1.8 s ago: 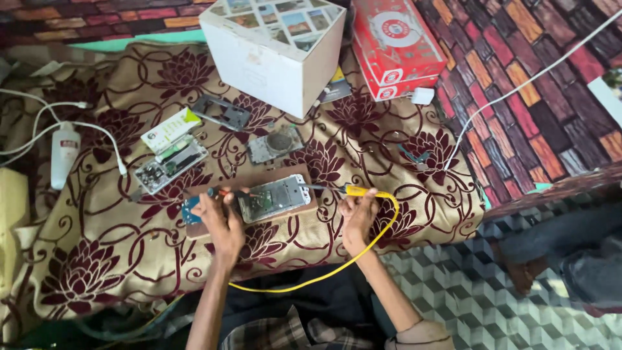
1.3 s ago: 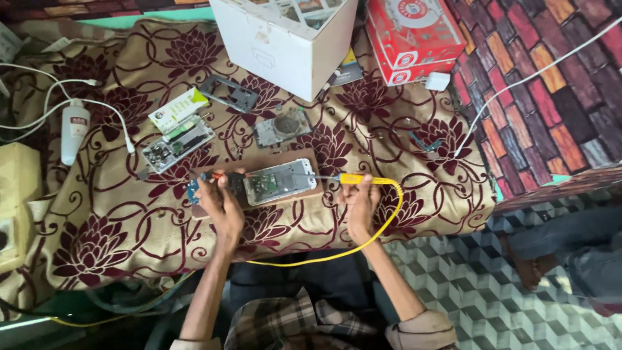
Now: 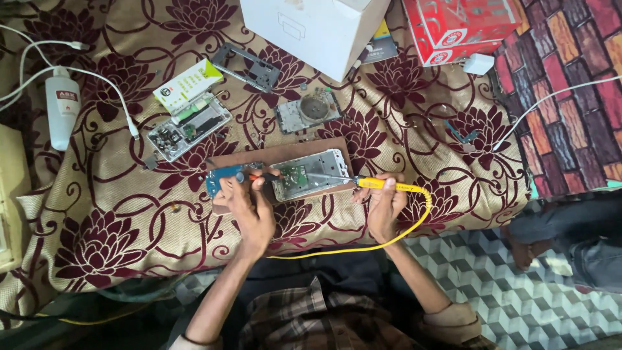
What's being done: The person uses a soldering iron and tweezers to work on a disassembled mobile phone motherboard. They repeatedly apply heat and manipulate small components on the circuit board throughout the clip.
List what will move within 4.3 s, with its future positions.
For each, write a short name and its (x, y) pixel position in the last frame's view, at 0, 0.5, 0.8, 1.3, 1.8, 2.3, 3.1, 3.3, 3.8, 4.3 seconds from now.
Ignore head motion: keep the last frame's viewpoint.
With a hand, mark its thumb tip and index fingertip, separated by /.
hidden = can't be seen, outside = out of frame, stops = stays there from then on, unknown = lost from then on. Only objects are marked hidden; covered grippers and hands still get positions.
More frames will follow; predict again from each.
yellow soldering iron: (366, 183) (366, 185) (360, 195) (344, 206) (325, 179) (347, 192) (353, 197) (355, 199) (339, 204) (328, 197)
left hand: (255, 182)/(258, 170) (254, 181)/(258, 169) (254, 180)/(256, 168) (252, 175)/(254, 167) (253, 175)/(256, 171) (245, 182)/(245, 174) (250, 173)/(251, 166) stops
right hand: (392, 181)/(378, 180) (392, 183)/(379, 182) (378, 198)/(374, 196) (354, 208)/(357, 209) (326, 166)/(341, 187) (369, 195)/(354, 189) (375, 200)/(358, 194) (377, 204)/(363, 198) (355, 204)/(353, 206) (337, 195)/(339, 201)

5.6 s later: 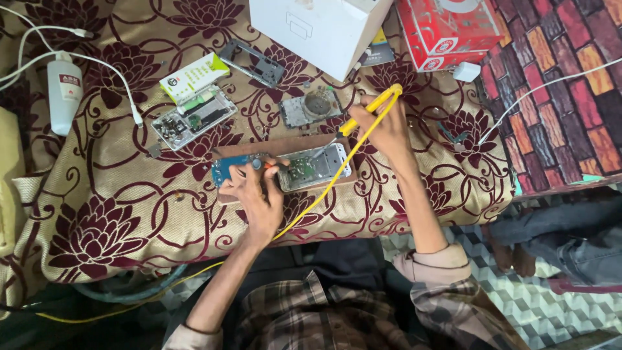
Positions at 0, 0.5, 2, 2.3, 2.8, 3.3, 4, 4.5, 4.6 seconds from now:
yellow soldering iron: (349, 126) (345, 121) (334, 125) (348, 136) (366, 141) (359, 144) (355, 134) (357, 139) (356, 144)
right hand: (353, 110)/(357, 112) (350, 107)/(362, 91) (334, 107)/(337, 116) (356, 118)/(356, 130) (386, 121)/(377, 132) (380, 122)/(370, 135) (371, 111)/(365, 126) (373, 119)/(364, 133) (371, 125)/(363, 139)

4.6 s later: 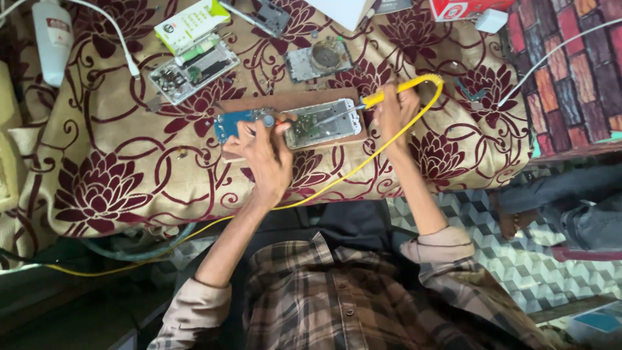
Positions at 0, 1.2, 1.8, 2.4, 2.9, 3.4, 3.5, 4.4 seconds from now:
yellow soldering iron: (371, 100) (379, 137) (375, 140) (375, 145) (371, 148) (366, 152) (363, 152) (367, 150)
left hand: (278, 133)/(280, 124) (281, 127)/(281, 123) (278, 123)/(276, 121) (276, 123)/(275, 120) (276, 124)/(273, 120) (274, 124)/(270, 119) stops
right hand: (388, 78)/(379, 94) (410, 123)/(397, 128) (403, 129)/(396, 140) (404, 134)/(395, 139) (396, 140)/(391, 146) (388, 145)/(385, 154) (385, 149)/(384, 157) (396, 145)/(386, 149)

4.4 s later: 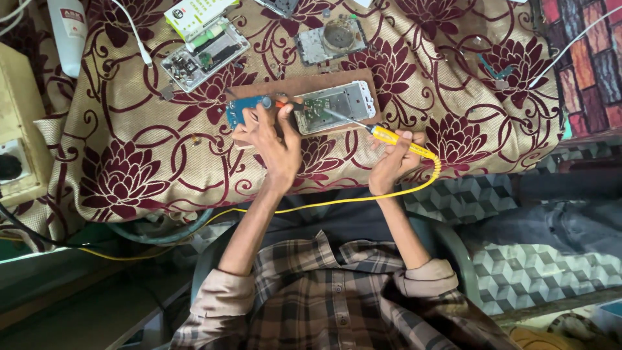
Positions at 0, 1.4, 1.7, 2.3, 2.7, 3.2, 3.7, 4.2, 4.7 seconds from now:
yellow soldering iron: (381, 134) (381, 136) (381, 137) (375, 140) (353, 148) (373, 138) (397, 114) (397, 93) (383, 49)
right hand: (411, 129)/(401, 133) (415, 128)/(403, 132) (414, 127)/(402, 131) (398, 135)/(394, 144) (361, 150)/(368, 158) (391, 142)/(389, 139) (427, 115)/(395, 115) (421, 92)/(397, 91) (407, 47)/(393, 36)

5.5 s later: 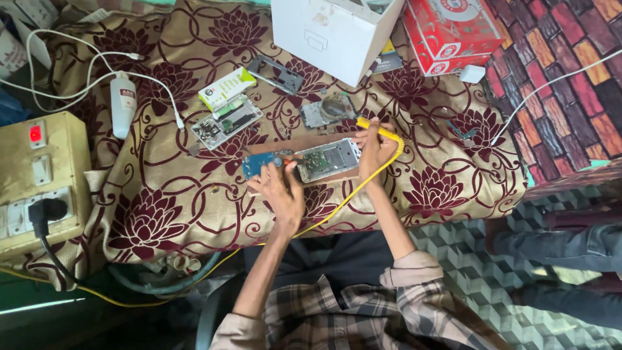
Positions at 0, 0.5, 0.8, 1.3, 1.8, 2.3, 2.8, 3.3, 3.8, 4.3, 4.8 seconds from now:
yellow soldering iron: (363, 122) (364, 112) (368, 111) (382, 130) (393, 164) (391, 170) (388, 168) (387, 166) (385, 172) (384, 178) (376, 182)
small orange and grey screwdriver: (285, 162) (286, 161) (286, 162) (287, 164) (298, 171) (303, 171) (301, 170) (295, 169) stops
left hand: (288, 166)/(286, 163) (288, 166)/(288, 164) (287, 165)/(288, 162) (292, 172)/(292, 164) (302, 177)/(302, 171) (307, 176)/(309, 170) (305, 174)/(308, 170) (301, 170)/(304, 171) (303, 174)/(303, 168) stops
right hand: (376, 113)/(365, 121) (371, 106)/(363, 111) (375, 106)/(370, 111) (387, 140)/(389, 129) (417, 159)/(399, 161) (412, 162)/(393, 167) (408, 161)/(391, 164) (409, 162)/(390, 163) (405, 166)/(390, 170) (403, 172)/(391, 174) (390, 177)/(388, 179)

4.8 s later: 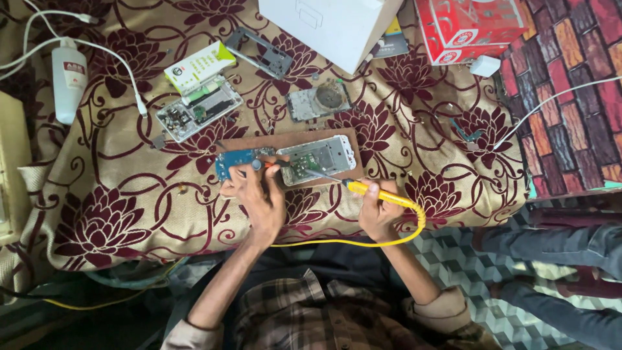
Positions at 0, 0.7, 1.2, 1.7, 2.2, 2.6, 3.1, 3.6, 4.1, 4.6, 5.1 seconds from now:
yellow soldering iron: (356, 187) (336, 199) (325, 214) (339, 212) (352, 215) (336, 220) (328, 200) (347, 195) (385, 196) (372, 223) (372, 227)
small orange and grey screwdriver: (265, 164) (269, 166) (269, 167) (268, 167) (262, 166) (261, 166) (259, 163) (252, 161) (227, 166) (236, 162) (248, 150)
left hand: (270, 170)/(273, 165) (273, 175)/(271, 171) (272, 177)/(268, 170) (271, 180)/(269, 174) (268, 173)/(265, 172) (265, 174)/(262, 171) (262, 173)/(259, 168) (258, 169)/(257, 162) (238, 171)/(240, 164) (244, 171)/(243, 161) (256, 153)/(262, 146)
right hand: (372, 183)/(369, 184) (342, 195)/(351, 209) (334, 210)/(341, 231) (345, 215)/(352, 222) (355, 224)/(360, 212) (338, 226)/(345, 216) (335, 200)/(339, 205) (352, 202)/(359, 196) (389, 212)/(395, 196) (371, 235)/(381, 222) (362, 237)/(379, 222)

